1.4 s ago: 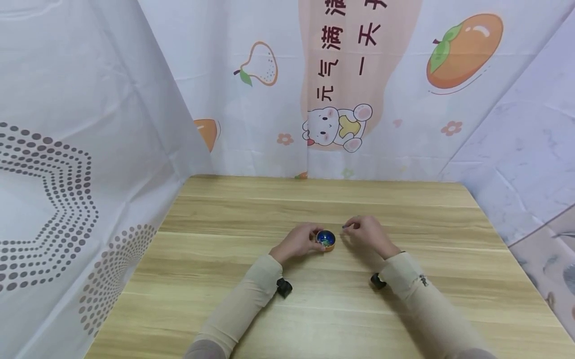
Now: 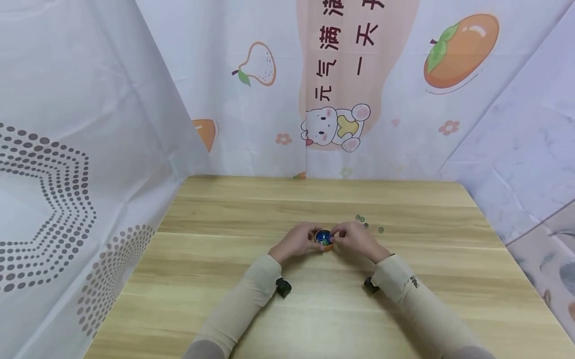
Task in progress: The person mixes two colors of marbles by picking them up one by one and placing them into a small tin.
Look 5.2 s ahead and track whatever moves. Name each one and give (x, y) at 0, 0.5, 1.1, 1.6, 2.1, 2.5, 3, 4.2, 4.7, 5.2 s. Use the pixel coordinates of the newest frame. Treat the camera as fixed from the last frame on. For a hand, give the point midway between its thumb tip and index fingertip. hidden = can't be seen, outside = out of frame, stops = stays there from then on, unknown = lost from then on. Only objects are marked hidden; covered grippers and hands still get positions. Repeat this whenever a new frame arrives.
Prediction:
right hand: (329, 240) (329, 241) (331, 240) (337, 237) (351, 231) (360, 227) (372, 226) (381, 235) (379, 234) (373, 233)

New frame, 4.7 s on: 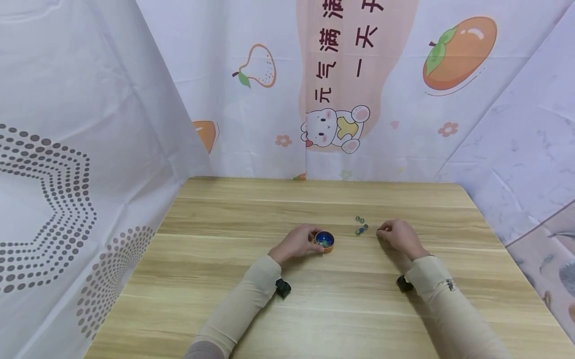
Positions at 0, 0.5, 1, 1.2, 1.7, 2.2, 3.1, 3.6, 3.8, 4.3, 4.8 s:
green glass marble: (378, 230) (374, 229) (368, 227) (364, 227) (356, 226) (348, 225) (334, 233) (332, 236) hidden hidden hidden
right hand: (379, 235) (373, 234) (367, 231) (364, 231) (357, 229) (349, 228) (333, 238) (330, 241) (334, 238) (353, 228) (358, 234)

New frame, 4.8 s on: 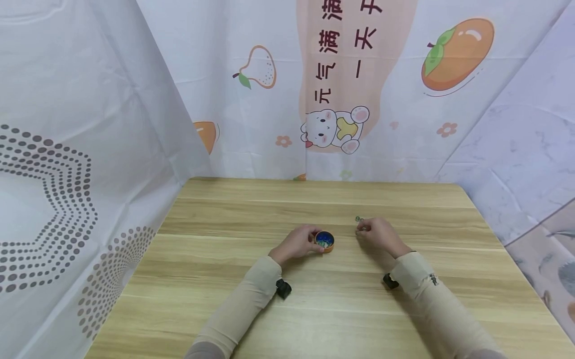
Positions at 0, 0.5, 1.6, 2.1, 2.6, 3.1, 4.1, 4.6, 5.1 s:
green glass marble: (357, 232) (357, 232) (357, 232) (356, 230) (350, 227) (341, 229) (332, 236) hidden hidden
right hand: (358, 234) (357, 235) (356, 235) (355, 234) (350, 231) (339, 234) (330, 241) (341, 231) (359, 227)

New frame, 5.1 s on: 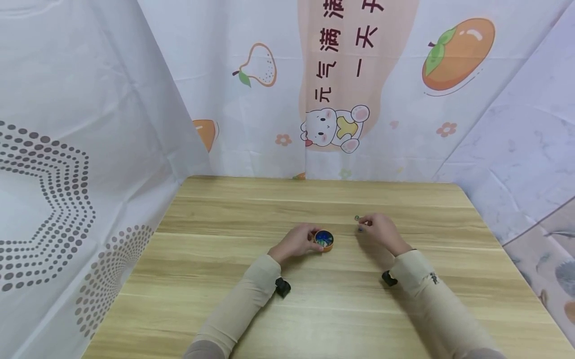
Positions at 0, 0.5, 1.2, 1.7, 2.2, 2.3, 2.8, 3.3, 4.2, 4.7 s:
blue glass marble: (360, 229) (360, 229) (360, 229) (356, 226) (347, 226) (345, 226) (339, 228) (332, 233) (330, 236) hidden
right hand: (359, 227) (360, 231) (359, 232) (355, 231) (347, 230) (345, 230) (338, 232) (331, 238) (329, 242) (335, 237)

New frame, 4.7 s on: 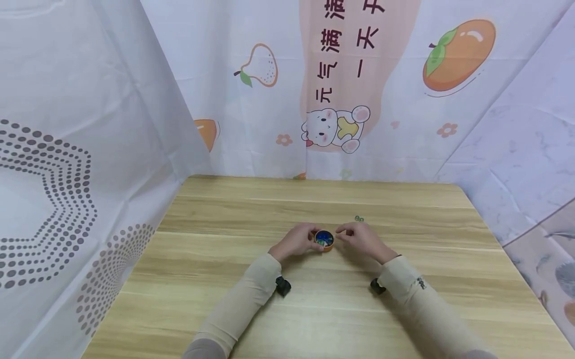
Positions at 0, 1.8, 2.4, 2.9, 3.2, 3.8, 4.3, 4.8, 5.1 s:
green glass marble: (364, 226) (364, 226) (364, 226) (361, 224) (356, 221) (348, 223) (342, 224) (338, 227) (335, 228)
right hand: (335, 237) (370, 226) (363, 229) (359, 228) (354, 225) (347, 228) (341, 228) (336, 231) (334, 233)

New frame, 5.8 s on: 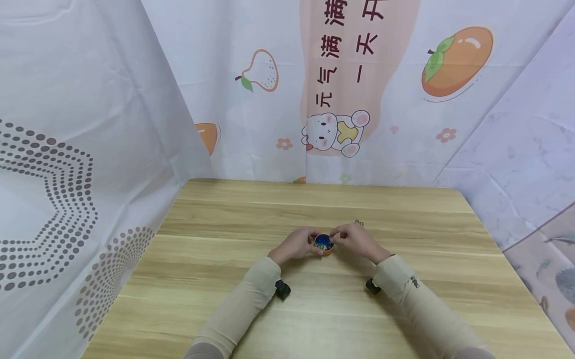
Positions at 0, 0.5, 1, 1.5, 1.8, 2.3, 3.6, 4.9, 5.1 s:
right hand: (329, 240) (328, 244) (328, 244) (334, 239) (340, 233) (350, 226) (361, 225) (357, 224) (356, 224)

